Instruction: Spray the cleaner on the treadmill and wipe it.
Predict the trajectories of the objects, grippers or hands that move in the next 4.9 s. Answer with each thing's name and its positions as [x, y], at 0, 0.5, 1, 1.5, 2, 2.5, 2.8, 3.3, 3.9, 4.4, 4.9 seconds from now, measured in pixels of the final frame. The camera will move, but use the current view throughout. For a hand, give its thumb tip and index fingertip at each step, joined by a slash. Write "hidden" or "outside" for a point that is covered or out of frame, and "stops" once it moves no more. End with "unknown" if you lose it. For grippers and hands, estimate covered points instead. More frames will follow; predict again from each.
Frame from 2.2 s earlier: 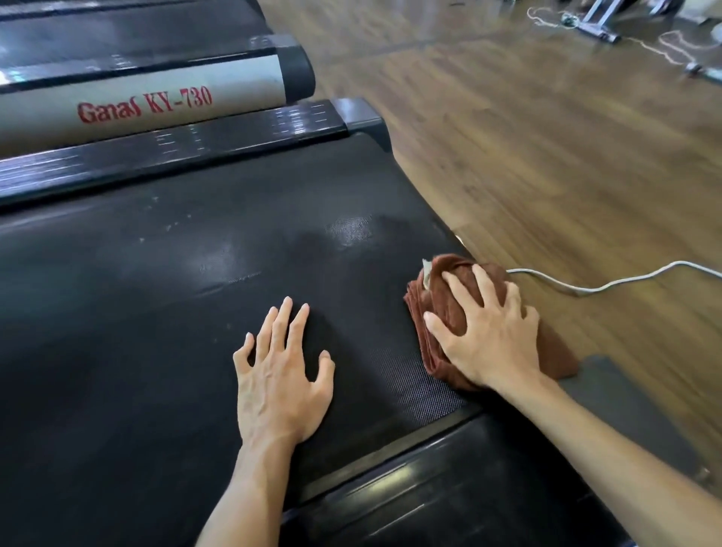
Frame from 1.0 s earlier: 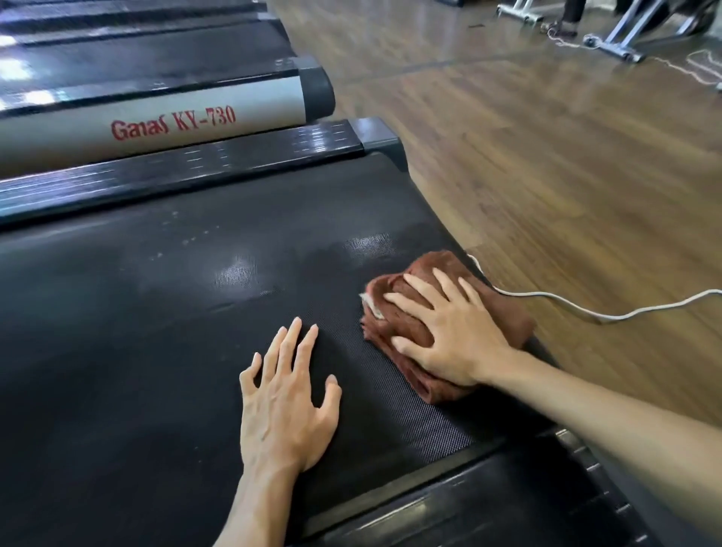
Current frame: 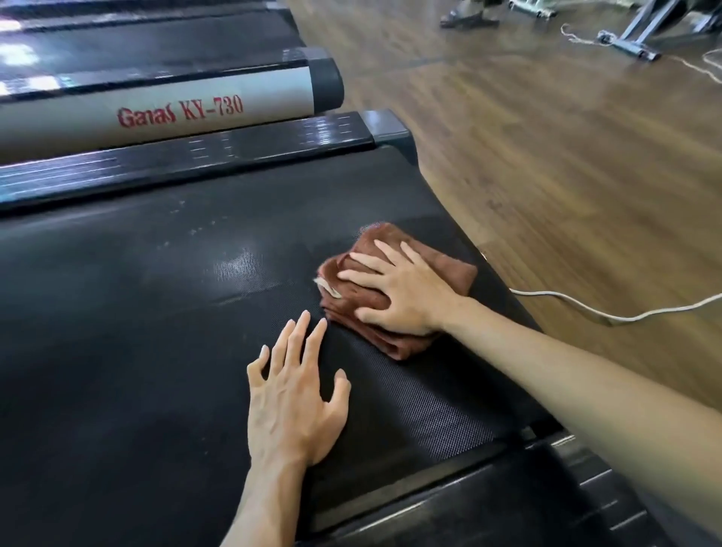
brown cleaning cloth: [393, 289] [391, 286] [327, 282] [303, 281] [272, 270] [272, 246] [301, 271] [258, 283] [239, 258] [229, 267] [243, 261]
left hand: [341, 370]/[323, 318] [340, 370]/[323, 317] [184, 333]/[150, 295] [154, 321]/[107, 287] [142, 320]/[110, 288] [141, 319]/[96, 290] stops
right hand: [358, 310]/[344, 270] [351, 303]/[345, 260] [270, 301]/[284, 259] [242, 292]/[259, 253] [219, 287]/[228, 252] [217, 255]/[231, 227] [249, 281]/[263, 248] [209, 299]/[209, 265] [198, 274]/[191, 252] [183, 287]/[178, 260] [216, 282]/[209, 261]

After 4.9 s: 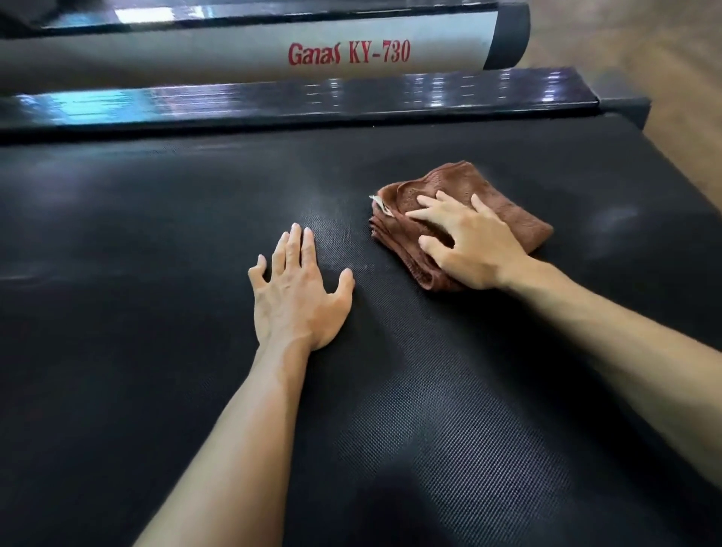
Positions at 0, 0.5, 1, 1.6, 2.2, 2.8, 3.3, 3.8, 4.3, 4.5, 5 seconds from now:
brown cleaning cloth: [453, 223] [403, 160] [460, 157] [472, 163] [455, 164] [450, 169] [481, 169] [499, 177] [512, 175] [554, 236] [583, 223]
left hand: [343, 266]/[302, 225] [343, 267]/[304, 225] [343, 266]/[303, 226] [344, 266]/[303, 226] [345, 266]/[304, 226] [344, 266]/[303, 226] [343, 265]/[302, 224] [344, 266]/[304, 224] [343, 264]/[303, 224] [343, 266]/[303, 227] [469, 248]/[435, 207]
right hand: [422, 240]/[407, 215] [364, 158]/[368, 149] [426, 150]/[439, 142] [441, 162]/[448, 144] [409, 157]/[426, 140] [404, 172]/[415, 147] [433, 172]/[439, 148] [449, 181]/[454, 156] [462, 180]/[469, 154] [505, 247]/[499, 209] [540, 236]/[528, 198]

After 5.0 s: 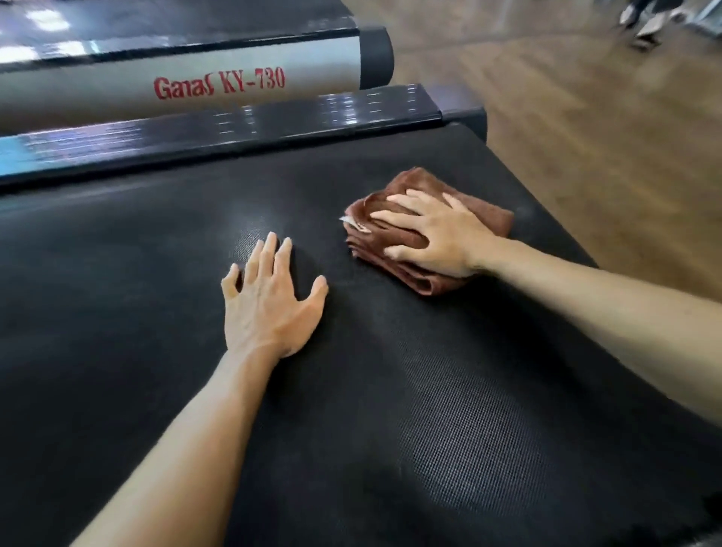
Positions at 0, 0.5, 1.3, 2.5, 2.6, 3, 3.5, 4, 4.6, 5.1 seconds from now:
brown cleaning cloth: [423, 230] [410, 213] [437, 163] [337, 251] [345, 252] [343, 246] [251, 273] [263, 309] [298, 307] [295, 300]
left hand: [318, 272]/[284, 235] [317, 272]/[282, 232] [316, 270]/[282, 229] [268, 256]/[243, 227] [288, 249]/[267, 215] [385, 236]/[358, 195] [295, 261]/[266, 219] [313, 295]/[286, 246] [345, 284]/[319, 240] [274, 296]/[252, 256]
right hand: [385, 248]/[377, 212] [369, 227]/[366, 194] [391, 161]/[410, 140] [314, 225]/[324, 199] [362, 204]/[359, 178] [421, 220]/[414, 196] [419, 220]/[414, 196] [420, 220]/[414, 195] [419, 221]/[413, 197] [304, 272]/[306, 238]

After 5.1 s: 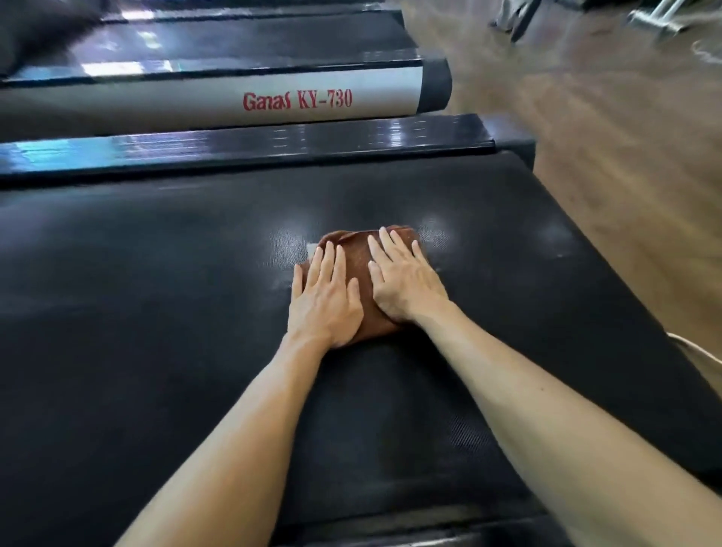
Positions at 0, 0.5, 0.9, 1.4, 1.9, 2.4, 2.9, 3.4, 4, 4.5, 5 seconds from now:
brown cleaning cloth: [363, 284] [349, 425] [360, 418] [343, 357] [349, 403] [357, 402] [287, 151] [281, 380] [295, 377] [295, 377] [292, 397]
left hand: [350, 278]/[334, 245] [322, 420]/[313, 362] [232, 417]/[259, 345] [222, 325]/[242, 284] [287, 381]/[272, 380] [307, 389]/[275, 385] [199, 111]/[198, 135] [213, 419]/[200, 448] [246, 344]/[221, 357] [235, 357]/[228, 366] [147, 387]/[146, 379]
right hand: [374, 262]/[375, 236] [355, 396]/[362, 341] [284, 450]/[328, 351] [294, 338]/[317, 287] [391, 373]/[422, 347] [412, 379]/[421, 381] [382, 103]/[380, 128] [358, 391]/[358, 402] [230, 383]/[270, 324] [201, 422]/[274, 322] [227, 408]/[269, 353]

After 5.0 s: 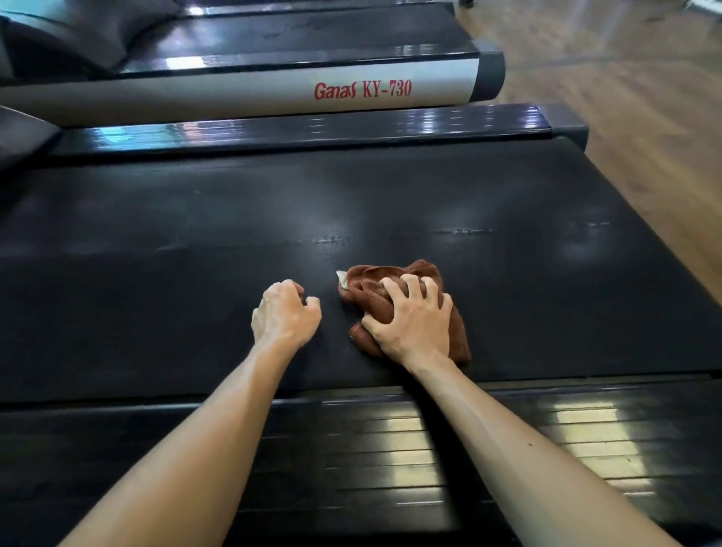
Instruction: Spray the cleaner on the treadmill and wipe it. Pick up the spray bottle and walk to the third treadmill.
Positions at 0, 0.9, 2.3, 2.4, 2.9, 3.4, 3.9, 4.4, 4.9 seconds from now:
brown cleaning cloth: [406, 311] outside hidden hidden hidden hidden hidden hidden hidden
left hand: [308, 296]/[301, 294] outside unknown
right hand: [363, 314]/[385, 282] outside unknown

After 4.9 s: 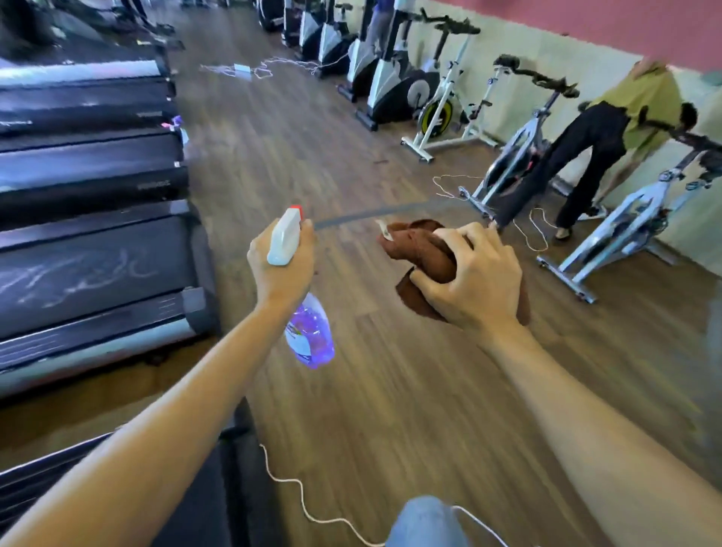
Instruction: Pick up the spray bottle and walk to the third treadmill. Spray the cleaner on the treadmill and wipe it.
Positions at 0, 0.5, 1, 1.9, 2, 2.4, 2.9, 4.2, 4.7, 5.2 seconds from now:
brown cleaning cloth: [447, 271] [299, 155] [175, 129] [67, 128] [62, 132] [56, 153] [112, 197] hidden outside outside
purple spray bottle with white trigger head: [302, 302] [224, 210] [120, 166] [1, 145] outside outside [60, 228] hidden outside outside
left hand: [304, 222]/[301, 243] [208, 176]/[214, 186] [89, 150]/[92, 160] outside outside outside [78, 213]/[70, 219] unknown
right hand: [415, 270]/[436, 241] [281, 158]/[284, 145] [158, 132]/[156, 121] [52, 128]/[57, 124] [47, 131]/[55, 128] [41, 153]/[57, 149] [104, 197]/[116, 194] unknown

